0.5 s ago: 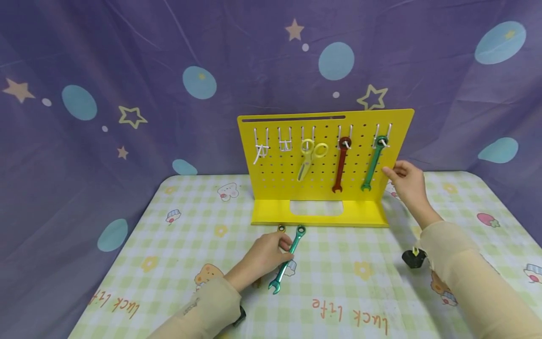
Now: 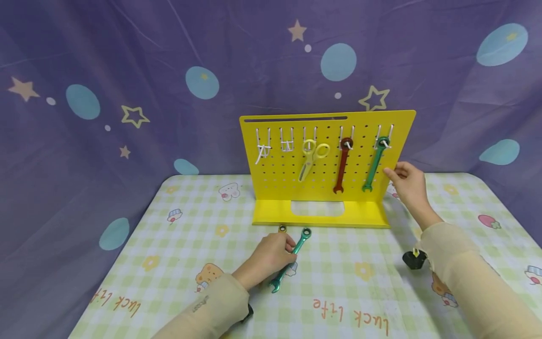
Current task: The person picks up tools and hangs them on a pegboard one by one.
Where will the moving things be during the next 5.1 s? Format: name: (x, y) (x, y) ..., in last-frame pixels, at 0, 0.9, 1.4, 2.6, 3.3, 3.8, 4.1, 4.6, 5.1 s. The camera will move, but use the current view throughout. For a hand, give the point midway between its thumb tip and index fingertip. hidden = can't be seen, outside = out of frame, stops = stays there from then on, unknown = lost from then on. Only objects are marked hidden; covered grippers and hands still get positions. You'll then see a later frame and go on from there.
green combination wrench: (291, 259) (291, 257) (290, 244) (288, 194) (288, 179) (287, 176) (287, 173) stops
left hand: (290, 253) (292, 250) (290, 237) (286, 187) (284, 173) (282, 168) (282, 165) stops

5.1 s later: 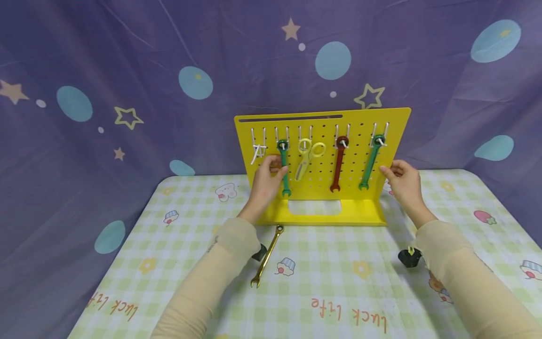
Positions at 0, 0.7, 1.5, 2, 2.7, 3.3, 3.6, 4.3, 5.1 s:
gold combination wrench: (268, 255) (268, 255) (268, 255) (268, 255) (266, 254) (265, 254) (263, 247) (258, 222) (248, 196)
left hand: (279, 163) (274, 184) (271, 227) (267, 243) (265, 248) (266, 248) (265, 238) (258, 212) (246, 189)

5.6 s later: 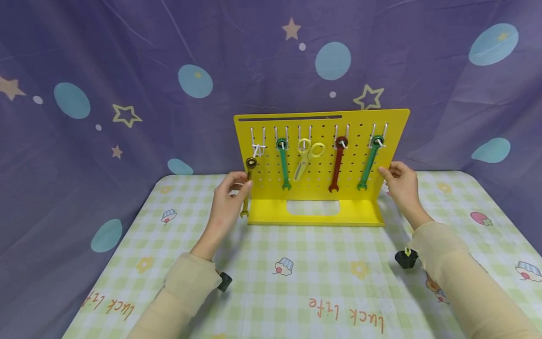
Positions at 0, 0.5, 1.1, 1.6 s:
gold combination wrench: (247, 188) (253, 181) (257, 174) (257, 173)
left hand: (244, 179) (249, 171) (253, 164) (252, 163)

